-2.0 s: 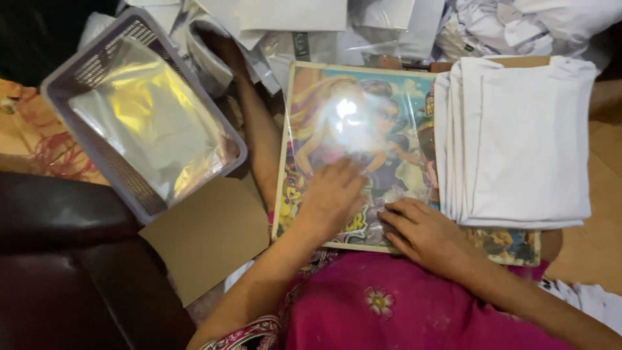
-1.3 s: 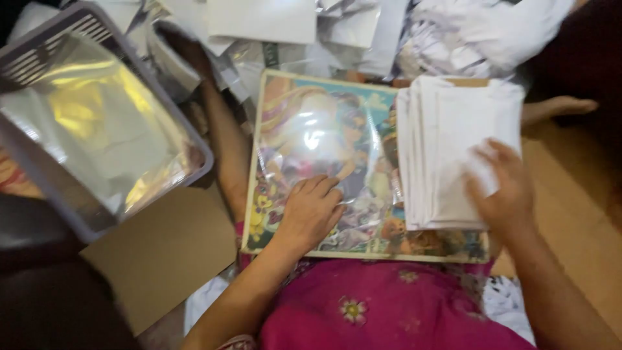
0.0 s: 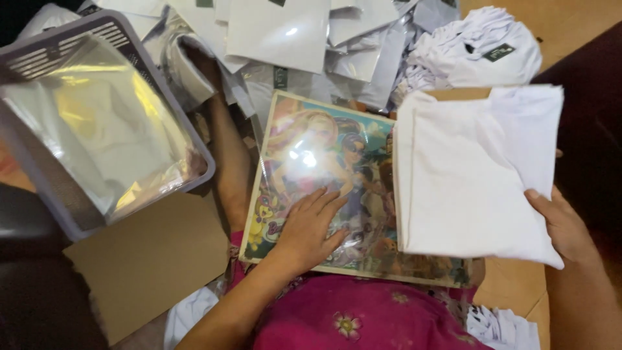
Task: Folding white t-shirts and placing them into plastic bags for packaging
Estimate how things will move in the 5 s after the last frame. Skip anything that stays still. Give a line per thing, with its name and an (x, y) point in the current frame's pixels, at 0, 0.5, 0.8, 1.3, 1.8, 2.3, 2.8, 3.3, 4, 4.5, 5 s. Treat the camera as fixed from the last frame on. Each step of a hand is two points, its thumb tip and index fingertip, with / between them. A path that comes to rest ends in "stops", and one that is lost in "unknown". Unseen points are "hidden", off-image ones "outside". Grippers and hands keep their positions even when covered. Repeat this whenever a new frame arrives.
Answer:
folded white t-shirt: (483, 175) (348, 216) (361, 204) (403, 199) (469, 222) (484, 250) (419, 223) (406, 249) (391, 224) (382, 215) (376, 214)
clear plastic bag: (316, 175) (271, 184) (271, 184) (292, 181) (295, 175) (300, 179) (303, 178) (302, 165) (323, 169) (329, 162) (339, 162)
left hand: (344, 232)/(345, 200) (313, 230)/(300, 192) (369, 239)/(357, 197) (333, 233)/(334, 221) (333, 216)/(329, 205) (331, 212)/(327, 211) (333, 215)/(328, 203) (320, 183)/(322, 186) (365, 212)/(365, 206) (320, 201)/(300, 185) (328, 200)/(329, 198)
right hand: (528, 195)/(524, 175) (386, 218)/(386, 201) (387, 203)/(378, 192) (426, 202)/(421, 194) (501, 226)/(489, 207) (531, 261)/(516, 236) (441, 219)/(429, 210) (426, 237)/(413, 232) (411, 217)/(402, 208) (403, 213)/(398, 202) (396, 210)/(390, 201)

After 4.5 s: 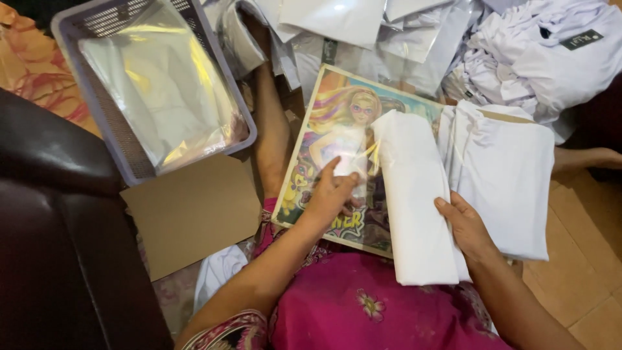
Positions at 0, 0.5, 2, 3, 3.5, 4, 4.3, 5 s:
folded white t-shirt: (418, 199) (411, 197) (383, 203) (448, 161) (434, 86) (378, 127) (384, 119) (385, 119)
clear plastic bag: (374, 131) (386, 130) (391, 176) (488, 161) (496, 63) (387, 134) (392, 130) (390, 127)
left hand: (356, 175)/(337, 159) (365, 175)/(365, 174) (328, 218)/(331, 208) (356, 158)/(361, 168) (370, 30)/(372, 46) (327, 215)/(346, 197) (340, 200)/(359, 190) (342, 199)/(360, 189)
right hand: (440, 200)/(436, 189) (434, 196)/(427, 186) (435, 215)/(435, 207) (524, 188)/(513, 193) (615, 57)/(619, 58) (469, 194)/(461, 187) (382, 219)/(378, 212) (364, 222)/(369, 214)

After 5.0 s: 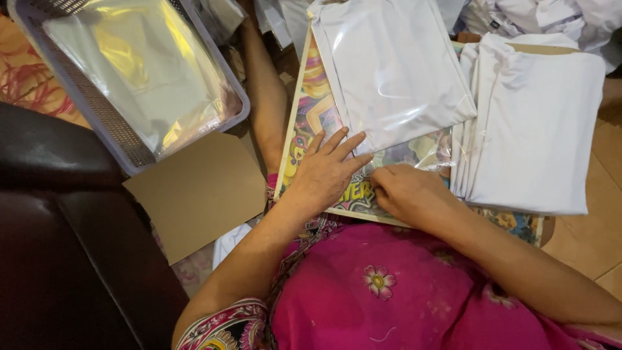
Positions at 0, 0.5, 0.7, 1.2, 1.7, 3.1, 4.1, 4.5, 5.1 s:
folded white t-shirt: (392, 73) (389, 76) (381, 100) (374, 110) (373, 117) (450, 169) outside stops
clear plastic bag: (394, 87) (389, 86) (380, 107) (373, 118) (373, 117) (450, 169) outside stops
clear plastic bag: hidden hidden hidden hidden hidden (131, 65) (137, 65) (129, 51) (228, 57)
left hand: (350, 170)/(369, 157) (345, 174)/(355, 161) (325, 207)/(335, 182) (317, 211)/(328, 202) (317, 185)/(325, 183) (379, 184)/(391, 177) (194, 108)/(185, 108) (198, 114)/(188, 120) unknown
right hand: (375, 193)/(380, 183) (464, 241)/(473, 243) (543, 308)/(550, 312) (441, 225)/(428, 206) (442, 185)/(437, 186) (540, 213)/(525, 214) (552, 170)/(537, 166) outside (590, 145)/(592, 144)

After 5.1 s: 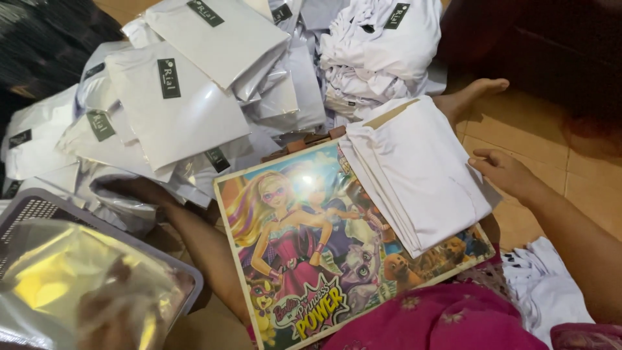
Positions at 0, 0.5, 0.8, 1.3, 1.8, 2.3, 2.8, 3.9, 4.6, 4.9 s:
folded white t-shirt: (428, 175) (452, 174) (464, 165) (359, 233) (357, 238) (406, 213) (443, 256) (406, 251) (384, 239) (377, 236)
clear plastic bag: (167, 253) (305, 205) (307, 219) (267, 267) (267, 267) (280, 262) (280, 239) (272, 246) (295, 248) (310, 226)
right hand: (472, 159)/(474, 153) (484, 167)/(475, 157) (510, 168)/(504, 166) (403, 216)/(404, 194) (378, 227)/(365, 213) (432, 198)/(424, 194) (461, 231)/(446, 231) (408, 227)/(396, 223) (403, 229)/(393, 219) (401, 227)/(391, 217)

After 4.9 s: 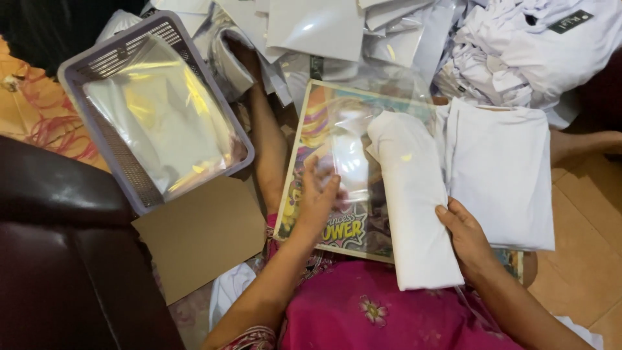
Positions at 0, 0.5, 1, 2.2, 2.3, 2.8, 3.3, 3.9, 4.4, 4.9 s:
folded white t-shirt: (416, 199) (409, 181) (395, 190) (386, 216) (388, 220) (444, 136) (416, 100) (375, 128) (378, 119) (377, 121)
clear plastic bag: (379, 136) (380, 144) (385, 172) (386, 196) (389, 201) (463, 152) (457, 83) (379, 141) (380, 132) (379, 133)
left hand: (338, 176)/(318, 159) (354, 200)/(359, 203) (334, 196)/(343, 196) (331, 232)/(335, 236) (335, 248)/(342, 250) (342, 156)/(360, 161) (347, 98)/(353, 79) (331, 222)/(362, 209) (343, 205)/(362, 196) (344, 205)/(361, 195)
right hand: (440, 207)/(434, 198) (432, 188)/(427, 177) (444, 188)/(440, 177) (438, 230)/(437, 230) (436, 241)/(432, 237) (567, 151)/(573, 140) (604, 61)/(614, 60) (432, 210)/(422, 203) (370, 222)/(373, 219) (370, 226)/(373, 219)

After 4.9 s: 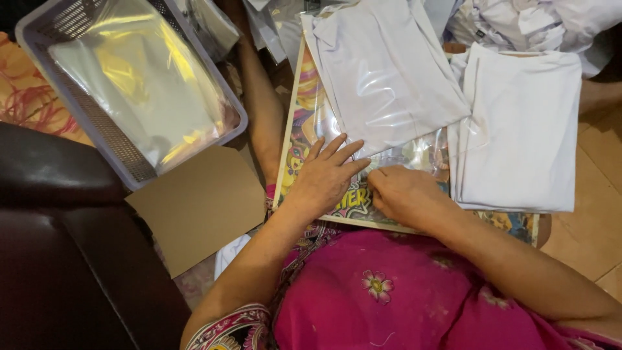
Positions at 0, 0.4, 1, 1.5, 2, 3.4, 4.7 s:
folded white t-shirt: (384, 76) (384, 83) (377, 112) (374, 118) (374, 118) (379, 129) outside
clear plastic bag: (389, 89) (386, 93) (376, 119) (374, 120) (374, 118) (379, 129) outside
clear plastic bag: hidden hidden hidden hidden (146, 77) (146, 77) (378, 116)
left hand: (348, 173)/(366, 162) (346, 180)/(355, 166) (319, 221)/(332, 203) (312, 201)/(321, 198) (313, 195)/(322, 195) (337, 208)/(331, 166) (379, 170)/(385, 158)
right hand: (375, 195)/(379, 186) (466, 246)/(472, 248) (456, 223)/(433, 208) (431, 231)/(435, 193) (422, 231)/(424, 195) (434, 169)/(436, 171) (407, 205)/(395, 188)

